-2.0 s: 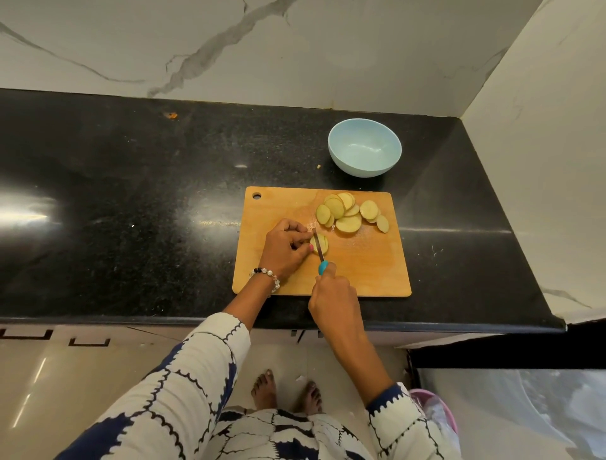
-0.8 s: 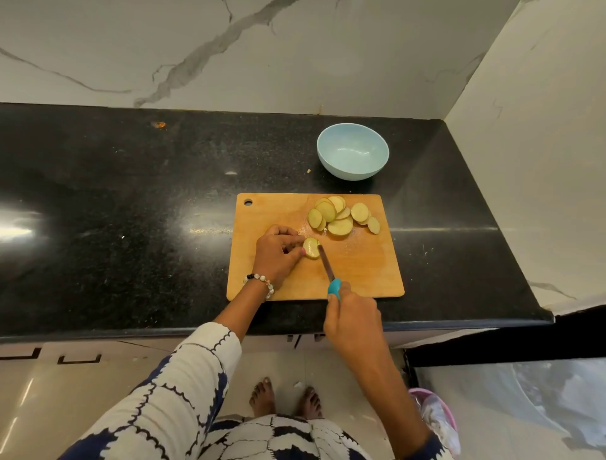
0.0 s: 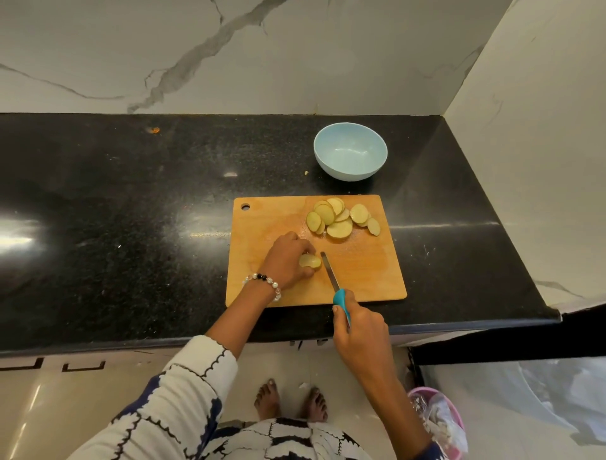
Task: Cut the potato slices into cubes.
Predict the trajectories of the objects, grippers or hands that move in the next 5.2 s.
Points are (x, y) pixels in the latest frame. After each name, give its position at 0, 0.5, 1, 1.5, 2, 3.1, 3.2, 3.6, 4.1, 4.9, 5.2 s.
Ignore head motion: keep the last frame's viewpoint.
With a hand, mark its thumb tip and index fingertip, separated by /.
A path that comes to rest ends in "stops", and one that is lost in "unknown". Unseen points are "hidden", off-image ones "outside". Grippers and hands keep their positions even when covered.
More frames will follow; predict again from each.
knife with blue handle: (338, 290) (329, 293) (331, 314) (323, 291) (327, 310) (317, 295) (320, 308) (326, 303) (342, 295) (313, 288) (317, 302)
left hand: (316, 270)/(313, 248) (318, 266)/(313, 247) (317, 265)/(311, 248) (315, 264)/(311, 247) (313, 266)/(309, 252) (307, 266)/(302, 252) stops
right hand: (334, 303)/(343, 281) (327, 304)/(341, 277) (323, 345)/(337, 322) (322, 303)/(336, 278) (317, 353)/(332, 320) (314, 340)/(328, 304) (316, 354)/(330, 318) (329, 350)/(337, 311) (337, 309)/(352, 288) (309, 313)/(324, 282) (316, 332)/(327, 308)

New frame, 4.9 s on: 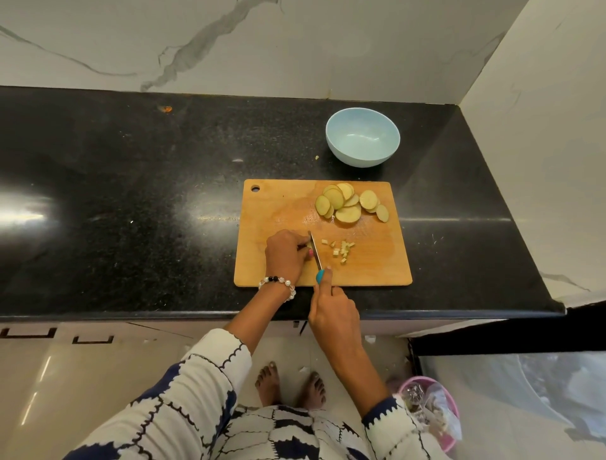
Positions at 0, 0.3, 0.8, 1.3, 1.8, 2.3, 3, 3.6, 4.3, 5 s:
knife with blue handle: (320, 270) (324, 284) (315, 283) (352, 278) (368, 274) (379, 253) (374, 248) (346, 275) (338, 276) (341, 299)
potato slice: (309, 246) (312, 245) (330, 250) (356, 249) (368, 248) stops
potato slice: (323, 205) (323, 205) (323, 205) (323, 205) (323, 205) (323, 203) (312, 202) (321, 251) stops
left hand: (311, 248)/(309, 237) (313, 249)/(308, 238) (288, 241)/(292, 233) (295, 242)/(298, 232) (312, 240)/(314, 230) (336, 214)/(324, 190) (312, 205)/(311, 187) (328, 259)/(318, 236) (326, 255)/(324, 233) (325, 258)/(321, 238)
right hand: (315, 294)/(331, 264) (321, 312)/(333, 290) (313, 296)/(326, 270) (345, 296)/(361, 277) (364, 288)/(376, 269) (380, 264)/(380, 258) (373, 260)/(371, 253) (344, 289)/(353, 268) (335, 290)/(347, 263) (336, 326)/(349, 296)

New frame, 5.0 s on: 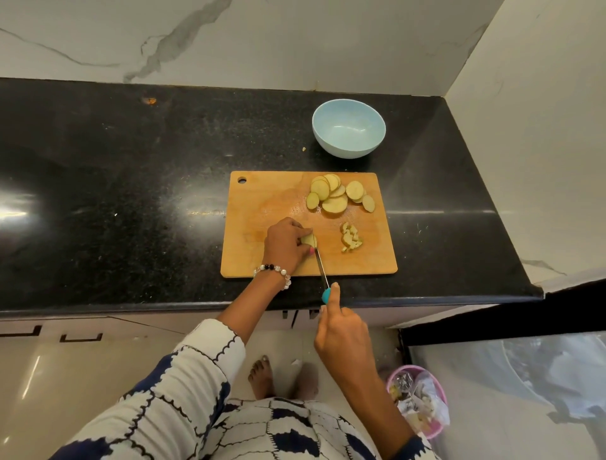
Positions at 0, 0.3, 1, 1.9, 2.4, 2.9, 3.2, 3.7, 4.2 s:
knife with blue handle: (327, 287) (322, 269) (324, 293) (315, 269) (324, 268) (312, 261) (321, 283) (314, 263) (314, 276)
right hand: (322, 314)/(335, 285) (320, 278)/(334, 253) (314, 333)/(330, 297) (315, 287)/(330, 257) (322, 279)/(334, 254) (308, 283)/(325, 250) (318, 300)/(331, 268) (314, 274)/(327, 248) (311, 297)/(324, 262)

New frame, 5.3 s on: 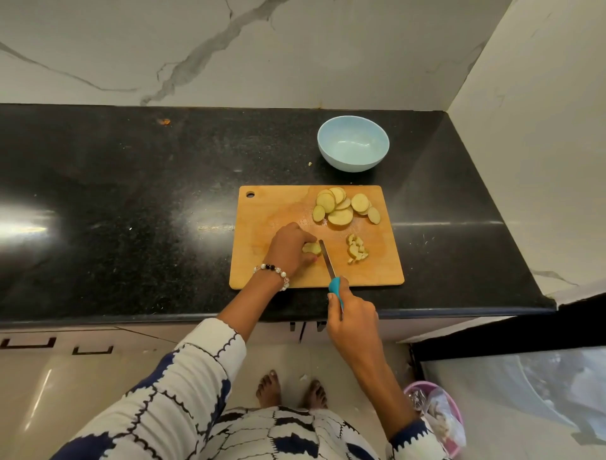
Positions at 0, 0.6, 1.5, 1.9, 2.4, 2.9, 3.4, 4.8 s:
knife with blue handle: (333, 278) (326, 277) (349, 284) (325, 275) (322, 280) (338, 283) (326, 276) (338, 279)
left hand: (317, 254)/(315, 233) (317, 249)/(311, 235) (317, 253)/(310, 236) (313, 253)/(309, 236) (312, 251)/(308, 239) (314, 253)/(307, 237) (310, 252)/(305, 236) (312, 254)/(305, 241)
right hand: (331, 292)/(340, 270) (324, 297)/(339, 268) (344, 298)/(360, 281) (323, 288)/(337, 264) (314, 306)/(331, 282) (330, 302)/(344, 287) (322, 291)/(335, 267) (333, 294)/(349, 272)

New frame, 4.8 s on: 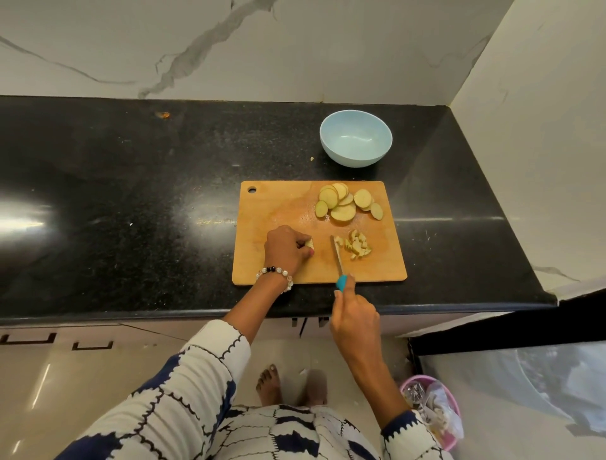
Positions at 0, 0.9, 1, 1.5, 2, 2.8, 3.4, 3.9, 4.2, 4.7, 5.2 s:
knife with blue handle: (342, 275) (319, 268) (317, 266) (326, 285) (334, 282) (316, 271) (325, 283) (313, 281) (343, 269) (369, 266) (383, 267)
potato slice: (309, 244) (308, 245) (307, 244) (309, 243) (309, 243) (308, 241) (311, 243) (315, 244) (342, 242) hidden hidden
left hand: (315, 250)/(307, 237) (307, 245)/(305, 237) (306, 244)/(305, 236) (311, 247)/(305, 237) (313, 246)/(305, 238) (308, 246)/(303, 240) (309, 246)/(305, 241) (287, 241)/(290, 234) (294, 239)/(294, 233) (323, 238)/(340, 227) (335, 241)/(361, 229)
right hand: (336, 290)/(352, 268) (317, 280)/(331, 256) (315, 280)/(329, 255) (323, 316)/(335, 290) (333, 300)/(346, 277) (314, 283)/(328, 258) (320, 311)/(333, 289) (312, 296)/(323, 268) (339, 284)/(354, 261) (367, 290)/(376, 267) (391, 294)/(395, 267)

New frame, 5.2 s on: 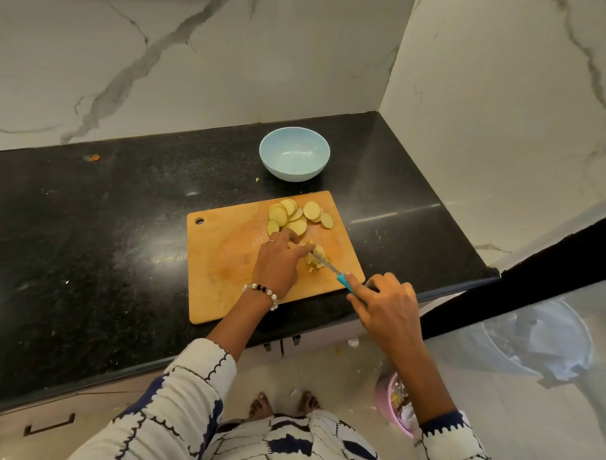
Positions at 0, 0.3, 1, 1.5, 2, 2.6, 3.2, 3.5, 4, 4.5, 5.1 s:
knife with blue handle: (339, 275) (336, 274) (309, 272) (327, 261) (313, 265) (285, 279) (280, 274) (291, 297) (283, 276) (287, 292) (280, 278)
small potato slice: (273, 228) (273, 228) (273, 228) (272, 227) (267, 255) stops
left hand: (290, 258)/(313, 241) (283, 249)/(306, 236) (254, 238)/(256, 229) (276, 230)/(269, 231) (263, 246)/(271, 249) (269, 257)/(266, 243) (268, 256)/(264, 245) (269, 257)/(264, 248) stops
right hand: (352, 299)/(350, 273) (346, 300)/(347, 271) (307, 290)/(317, 273) (333, 277)/(339, 265) (319, 280)/(323, 267) (286, 294)/(294, 269) (282, 296)/(289, 266) (292, 339)/(298, 303) (284, 292)/(291, 263) (289, 338)/(295, 297) (282, 295)/(290, 265)

